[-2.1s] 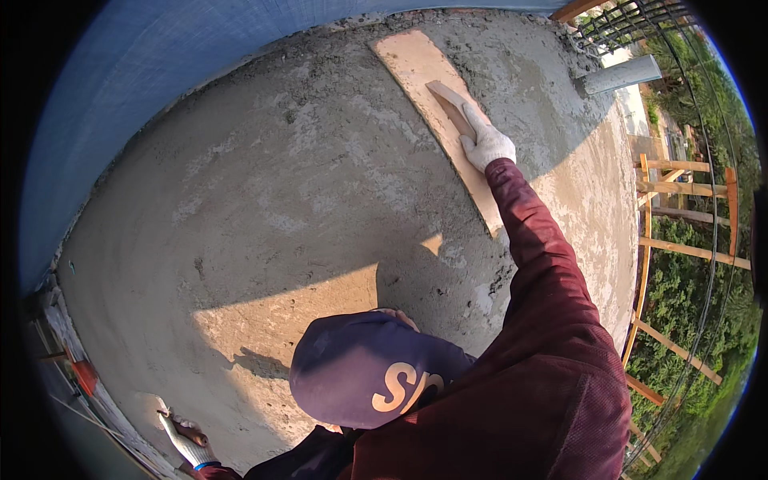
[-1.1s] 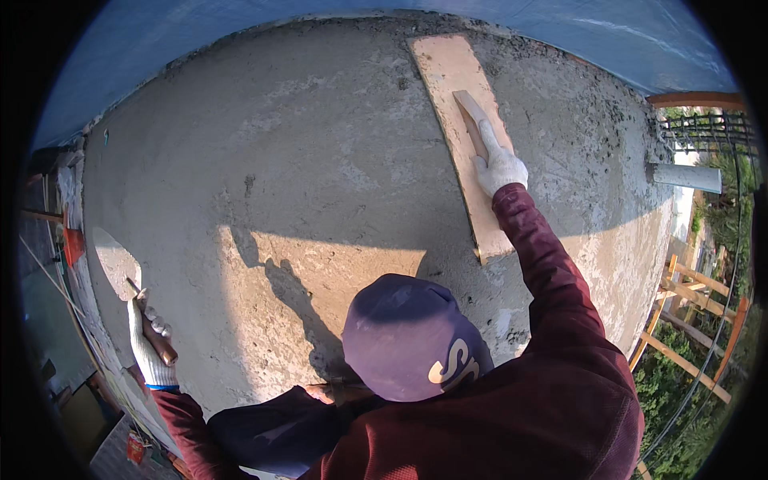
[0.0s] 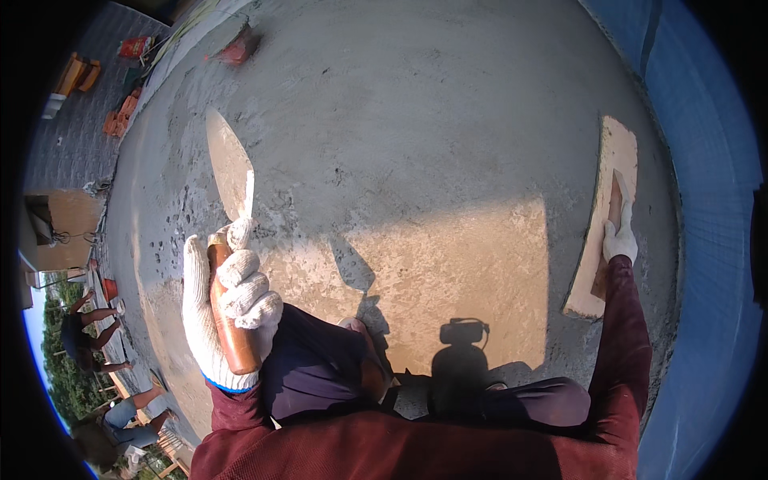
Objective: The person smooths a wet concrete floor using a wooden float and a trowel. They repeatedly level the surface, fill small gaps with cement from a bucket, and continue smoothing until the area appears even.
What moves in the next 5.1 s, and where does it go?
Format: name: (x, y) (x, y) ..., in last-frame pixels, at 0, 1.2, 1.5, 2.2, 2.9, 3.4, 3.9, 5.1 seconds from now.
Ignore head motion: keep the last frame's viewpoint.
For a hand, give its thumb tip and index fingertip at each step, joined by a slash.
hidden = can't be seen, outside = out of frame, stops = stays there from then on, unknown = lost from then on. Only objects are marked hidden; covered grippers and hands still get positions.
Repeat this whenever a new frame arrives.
wooden float: (610, 216) (338, 222) (486, 289) (537, 329) stops
pointed metal trowel with wooden handle: (238, 228) (243, 298) (308, 356) (147, 251) (161, 98) (176, 76) (117, 174) outside
orange bucket full of cement: (235, 46) (235, 46) (235, 46) (235, 46) (235, 46) (235, 46) (234, 43) (483, 254)
left hand: (189, 243)/(242, 217) (209, 320)/(264, 318) (293, 379)/(333, 373) (129, 310)/(211, 341) (96, 195)/(119, 186) (191, 46)/(184, 47) (231, 30)/(236, 39) (480, 17)/(413, 22)
right hand: (609, 222)/(630, 199) (348, 239)/(324, 219) (532, 331)/(512, 305) (98, 336)/(166, 315) (136, 140)/(166, 128) (144, 100)/(161, 102) (89, 184)/(93, 201) (172, 466)/(180, 465)

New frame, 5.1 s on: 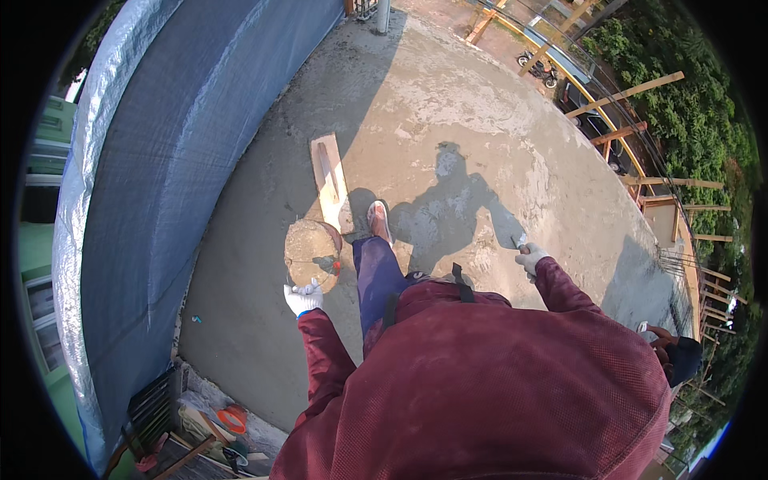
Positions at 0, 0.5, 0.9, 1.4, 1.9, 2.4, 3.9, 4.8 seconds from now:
pointed metal trowel with wooden handle: (518, 241) (523, 202) (438, 62) (439, 27) (389, 73) (364, 125) (294, 110) (305, 91)
orange bucket full of cement: (313, 253) (329, 237) (330, 182) (364, 138) (394, 138) stops
left hand: (281, 288)/(292, 293) (301, 255)/(309, 255) (318, 214)/(326, 211) (363, 163)/(363, 159) (402, 151)/(404, 143) (482, 49)/(479, 53) (407, 81)/(405, 85) (407, 92)/(407, 101)
right hand: (516, 260)/(521, 255) (523, 217)/(532, 217) (461, 70)/(460, 64) (460, 5)/(453, 12) (401, 56)/(392, 60) (367, 104)/(363, 112) (301, 93)/(293, 95) (312, 84)/(310, 83)

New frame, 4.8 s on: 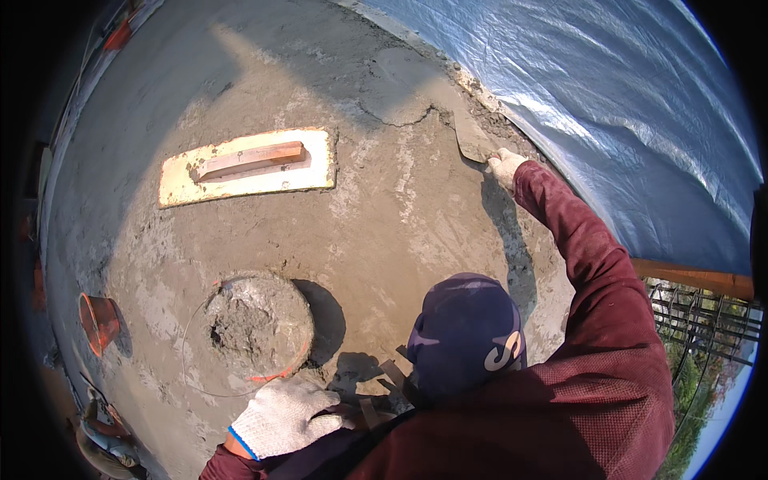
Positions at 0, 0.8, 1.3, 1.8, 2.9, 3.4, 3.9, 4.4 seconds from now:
pointed metal trowel with wooden handle: (478, 144) (504, 159) (427, 107) (473, 142) (515, 191) (552, 261) (540, 219) (569, 274)
left hand: (342, 425)/(330, 406) (323, 442)/(319, 423) (322, 419)/(312, 404) (335, 428)/(328, 407) (330, 419)/(328, 396) (302, 398)/(299, 385) (312, 377)/(310, 363) (313, 369)/(309, 354)
right hand: (488, 160)/(494, 159) (503, 179)/(506, 176) (430, 114)/(438, 112) (470, 155)/(475, 153) (520, 214)/(526, 210) (554, 273)/(554, 275) (545, 229)/(539, 234) (566, 286)/(559, 290)

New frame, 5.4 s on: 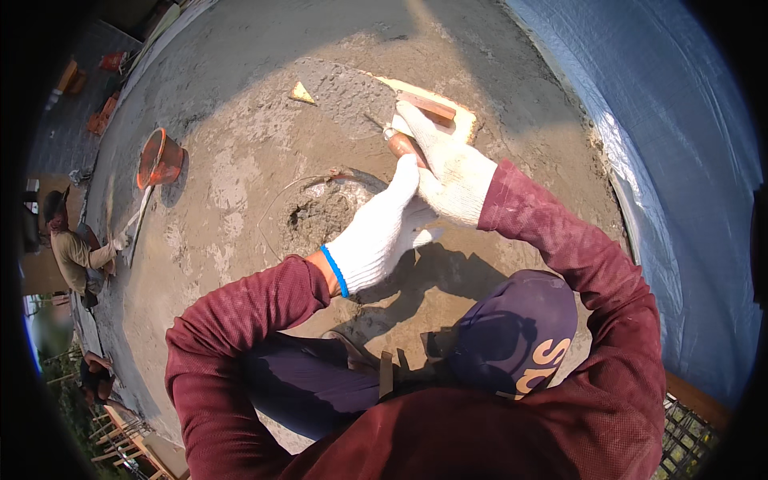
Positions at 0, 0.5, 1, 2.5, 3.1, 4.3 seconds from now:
wooden float: (402, 106) (393, 108) (539, 123) (570, 167) (499, 115) (453, 137)
pointed metal trowel with wooden handle: (366, 115) (249, 194) (144, 289) (143, 249) (162, 257) (236, 181)
left hand: (402, 171)/(419, 188) (237, 241)/(252, 246) (178, 331)/(174, 329) (161, 309)/(160, 280) (203, 311)/(195, 284) (251, 235)/(254, 239)
right hand: (420, 177)/(410, 125) (400, 118)/(393, 93) (554, 154)/(555, 133) (577, 192)/(585, 171) (515, 133)/(517, 107) (479, 169)/(475, 142)

